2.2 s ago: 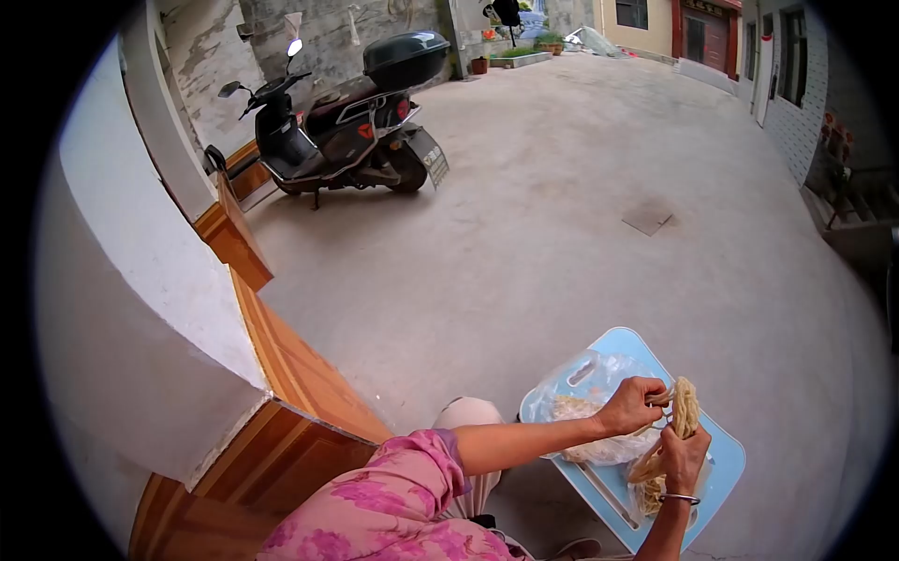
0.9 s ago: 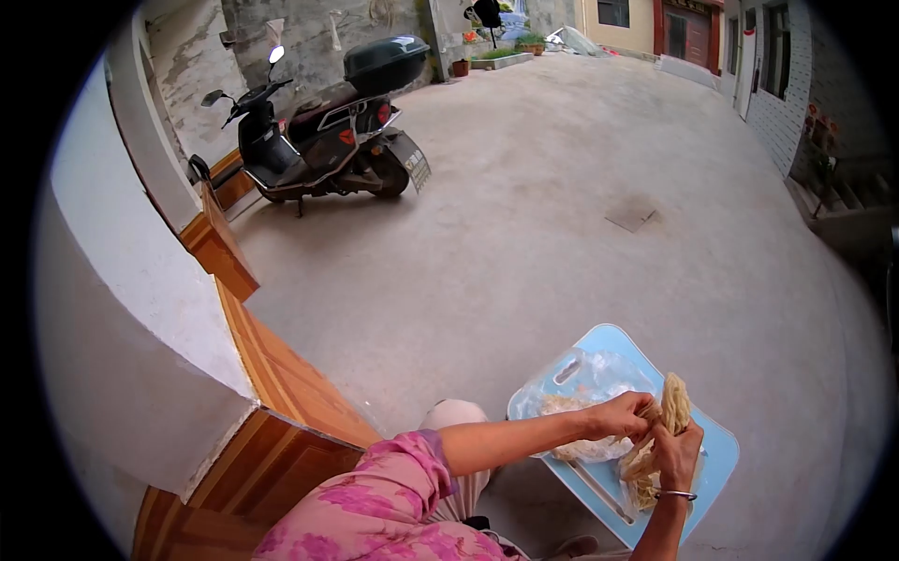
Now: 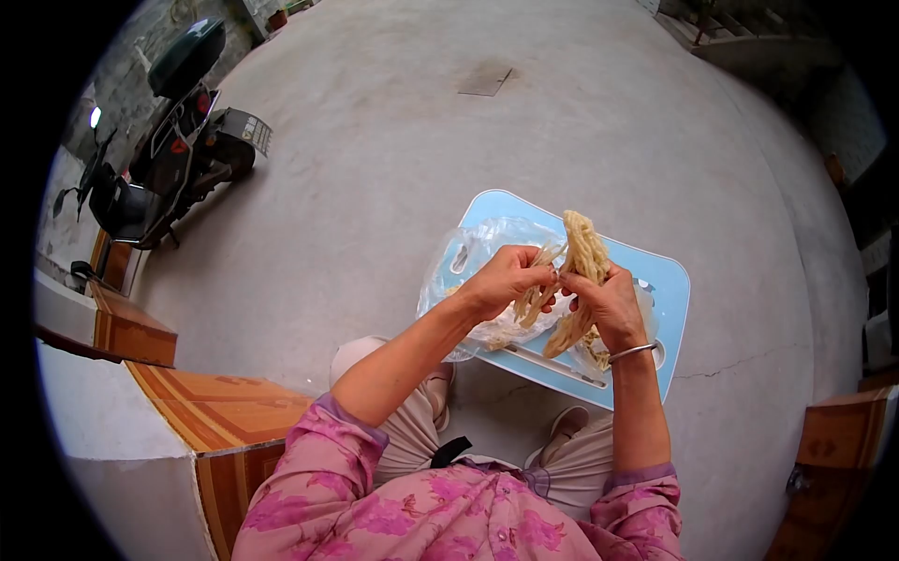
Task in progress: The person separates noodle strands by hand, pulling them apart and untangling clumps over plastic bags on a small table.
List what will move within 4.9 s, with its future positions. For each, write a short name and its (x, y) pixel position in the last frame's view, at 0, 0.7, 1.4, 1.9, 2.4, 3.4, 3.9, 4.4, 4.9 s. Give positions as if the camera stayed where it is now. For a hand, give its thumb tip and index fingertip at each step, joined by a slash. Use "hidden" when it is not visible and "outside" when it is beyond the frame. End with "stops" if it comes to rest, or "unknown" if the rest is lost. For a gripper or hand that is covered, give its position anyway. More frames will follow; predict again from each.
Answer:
thick clump of pale noodles: (586, 269) (583, 274) (598, 271) (647, 261) (588, 272) (660, 261) (596, 264) (591, 264) (633, 275)
small bunch of loose noodle strands: (535, 283) (538, 277) (526, 253) (490, 231) (539, 272) (477, 202) (535, 257) (534, 257) (495, 231)
left hand: (554, 275)/(561, 277) (556, 274)/(553, 280) (530, 237)/(535, 243) (495, 202)/(499, 212) (560, 269)/(559, 282) (467, 176)/(484, 185) (563, 261)/(554, 270) (562, 269)/(554, 271) (482, 206)/(483, 219)
right hand: (565, 277)/(567, 271) (567, 281)/(568, 285) (580, 277)/(578, 274) (634, 261)/(630, 266) (573, 282)/(572, 281) (638, 242)/(638, 241) (572, 264)/(570, 260) (562, 266)/(568, 259) (619, 248)/(615, 250)

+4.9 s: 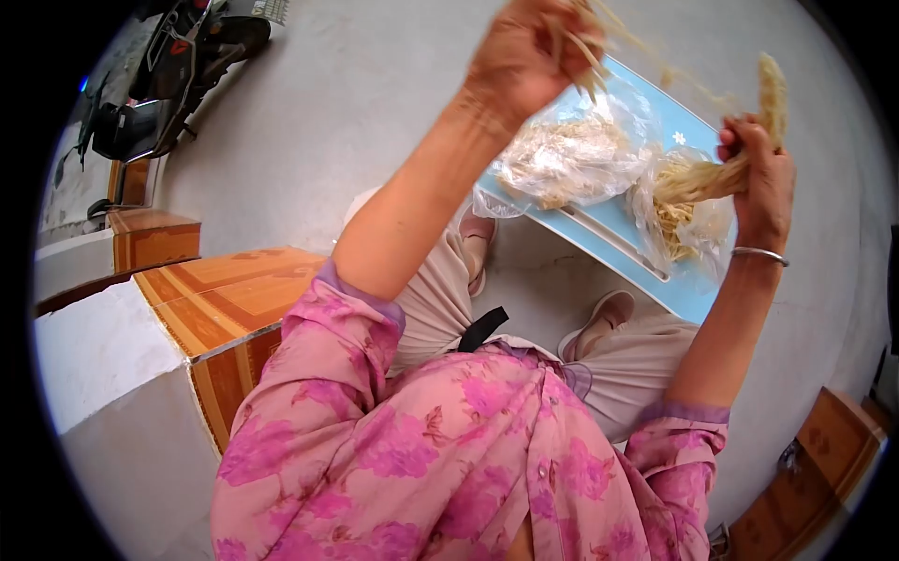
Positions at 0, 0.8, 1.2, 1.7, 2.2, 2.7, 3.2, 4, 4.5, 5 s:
thick clump of pale noodles: (751, 157) (707, 136) (694, 159) (681, 143) (712, 146) (852, 249) (764, 176) (761, 178) (776, 182) (793, 198)
small bunch of loose noodle strands: (580, 39) (623, 101) (628, 112) (636, 111) (640, 104) (561, 25) (636, 80) (635, 135) (653, 170) (669, 137)
left hand: (561, 5)/(563, 20) (660, 104)/(663, 121) (681, 132)/(674, 129) (686, 145)/(675, 140) (662, 118)/(648, 119) (585, 12)/(586, 22) (663, 68)/(676, 80) (656, 128)/(665, 152) (685, 152)/(707, 169) (716, 160)/(709, 179)
right hand: (740, 115)/(731, 117) (675, 134)/(678, 131) (708, 99)/(677, 114) (695, 108)/(667, 120) (708, 141)/(703, 133) (879, 255)/(880, 237) (761, 134)/(750, 127) (786, 132)/(769, 117) (808, 152)/(803, 142) (824, 164)/(821, 169)

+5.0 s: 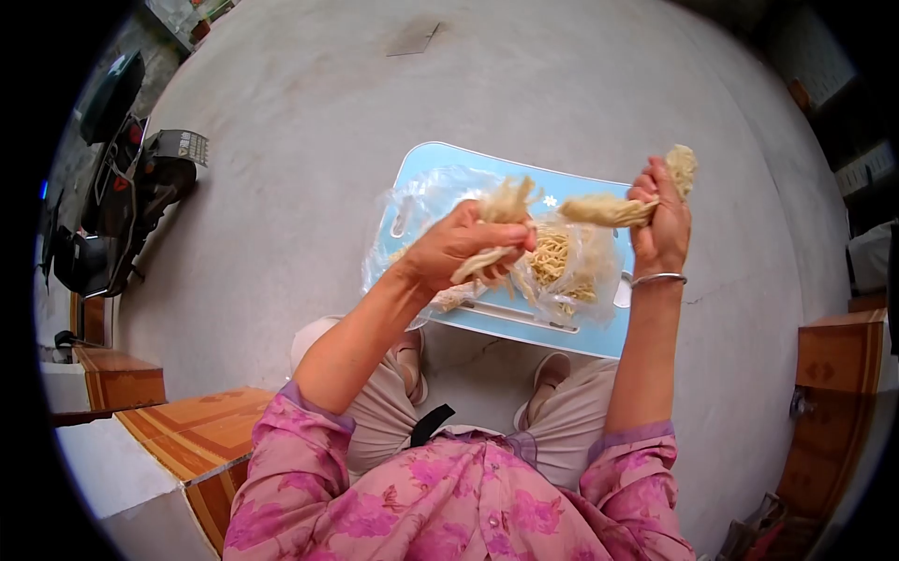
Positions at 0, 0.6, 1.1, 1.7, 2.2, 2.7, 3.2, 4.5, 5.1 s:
thick clump of pale noodles: (641, 209) (697, 231) (687, 229) (574, 201) (536, 194) (635, 180) (531, 194) (571, 198) (546, 208)
small bunch of loose noodle strands: (500, 222) (557, 254) (557, 264) stops
small bunch of loose noodle strands: hidden hidden hidden hidden hidden (409, 115) (467, 190) (471, 215) (485, 221)
left hand: (524, 229)/(527, 246) (579, 278)/(572, 281) (572, 245)/(566, 242) (556, 218)/(551, 214) (500, 188)/(504, 193) (352, 122)/(352, 133) (448, 171)/(463, 169) (474, 188)/(479, 210) (495, 213)/(501, 218)
right hand: (659, 160)/(659, 166) (714, 181)/(704, 176) (711, 179)/(690, 175) (592, 162)/(557, 167) (521, 195)/(524, 187) (644, 168)/(637, 171) (510, 186)/(503, 182) (550, 186)/(555, 187) (512, 205)/(522, 203)

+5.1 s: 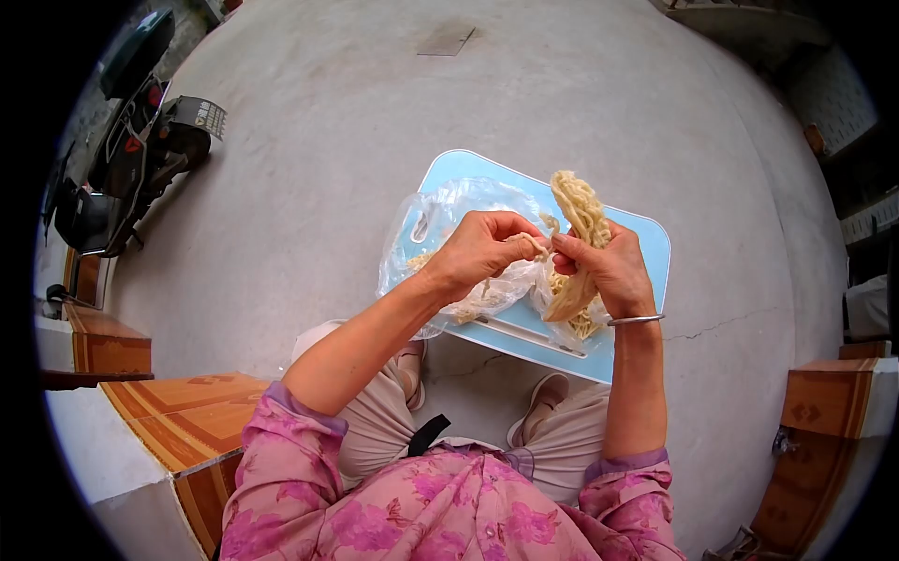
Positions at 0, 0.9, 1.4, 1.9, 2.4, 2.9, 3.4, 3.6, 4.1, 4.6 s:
thick clump of pale noodles: (589, 241) (678, 242) (626, 237) (559, 247) (563, 241) (549, 247) (560, 250) (562, 249) (568, 237) (648, 233)
small bunch of loose noodle strands: (528, 245) (420, 206) (496, 225) (528, 274) (517, 235) (515, 236) (520, 236) (521, 237) (527, 225) (495, 202)
left hand: (540, 239)/(543, 245) (435, 178)/(440, 181) (499, 212)/(496, 237) (528, 233)/(544, 245) (533, 232)/(536, 237) (542, 239)/(537, 244) (545, 237)/(538, 245) (543, 237)/(538, 247) (544, 226)/(543, 237) (476, 165)/(475, 177)
right hand: (558, 234)/(565, 233) (662, 228)/(663, 226) (611, 230)/(607, 218) (544, 244)/(546, 239) (570, 210)/(544, 217) (551, 231)/(532, 228) (558, 242)/(549, 239) (563, 241)/(554, 234) (574, 232)/(564, 219) (664, 212)/(650, 199)

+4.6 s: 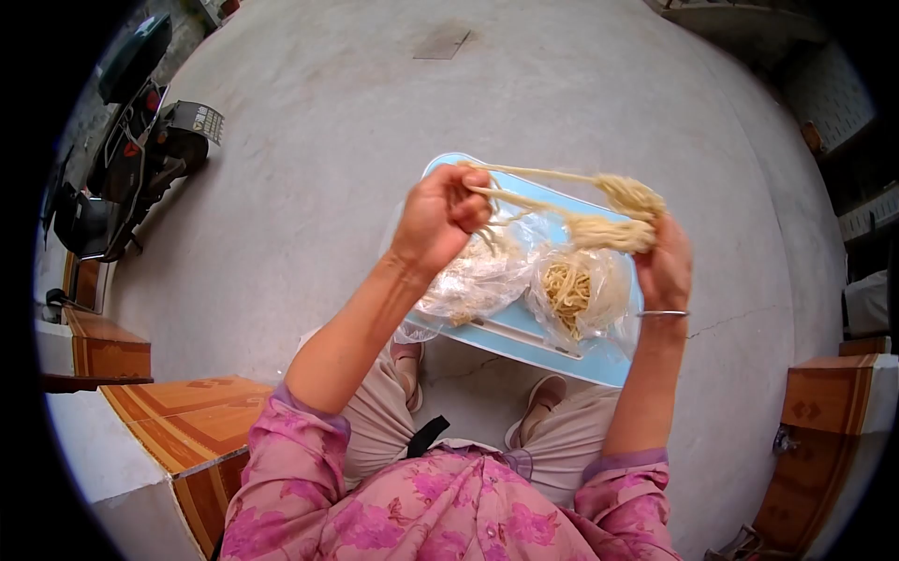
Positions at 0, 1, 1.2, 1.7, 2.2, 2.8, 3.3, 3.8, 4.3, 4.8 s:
thick clump of pale noodles: (641, 231) (574, 236) (584, 237) (701, 253) (581, 232) (574, 249) (578, 249) (566, 249) (551, 248) (662, 240)
small bunch of loose noodle strands: (486, 203) (492, 223) (496, 220) (422, 175) (517, 242) (508, 246) (509, 260) (506, 244) (503, 227) (501, 216)
left hand: (467, 167)/(466, 179) (527, 214)/(531, 221) (528, 212)/(527, 223) (402, 142)/(408, 149) (525, 212)/(545, 216) (530, 226)/(529, 229) (525, 240)/(529, 239) (531, 241)/(533, 240) (527, 219)/(532, 230) (514, 200)/(517, 216)
right hand: (656, 211)/(641, 198) (539, 231)/(543, 230) (558, 224)/(555, 226) (721, 223)/(717, 226) (556, 226)/(557, 229) (581, 203)/(553, 213) (575, 211)/(560, 231) (568, 209)/(544, 225) (553, 225)/(543, 224) (680, 211)/(666, 214)

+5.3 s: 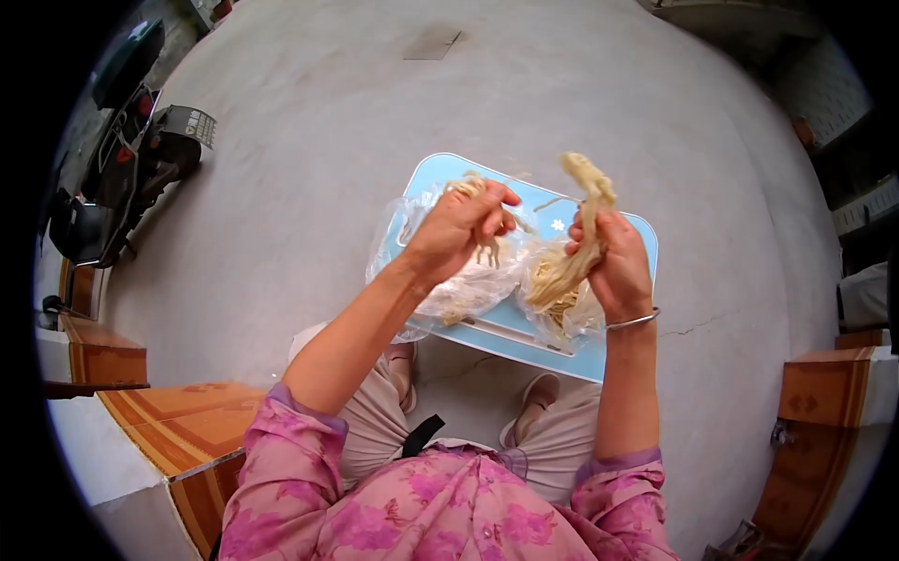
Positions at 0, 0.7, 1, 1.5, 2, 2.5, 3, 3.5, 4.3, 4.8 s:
thick clump of pale noodles: (590, 231) (555, 234) (673, 241) (560, 236) (548, 237) (594, 231) (659, 238) (549, 229) (551, 235) (709, 253)
small bunch of loose noodle strands: (480, 210) (484, 218) (438, 194) (500, 226) (498, 227) (485, 212) (438, 182) (491, 227) (490, 223) (420, 185)
left hand: (500, 183)/(516, 201) (516, 213)/(515, 215) (442, 162)/(434, 176) (541, 233)/(539, 230) (534, 227)/(534, 229) (496, 188)/(499, 194) (437, 152)/(450, 151) (529, 225)/(523, 228) (512, 208)/(515, 210) (428, 145)/(423, 160)
right hand: (602, 204)/(583, 207) (568, 210)/(555, 212) (693, 218)/(681, 215) (573, 210)/(554, 204) (555, 213)/(538, 206) (600, 215)/(589, 201) (673, 214)/(665, 206) (548, 223)/(541, 209) (560, 210)/(543, 212) (732, 229)/(725, 233)

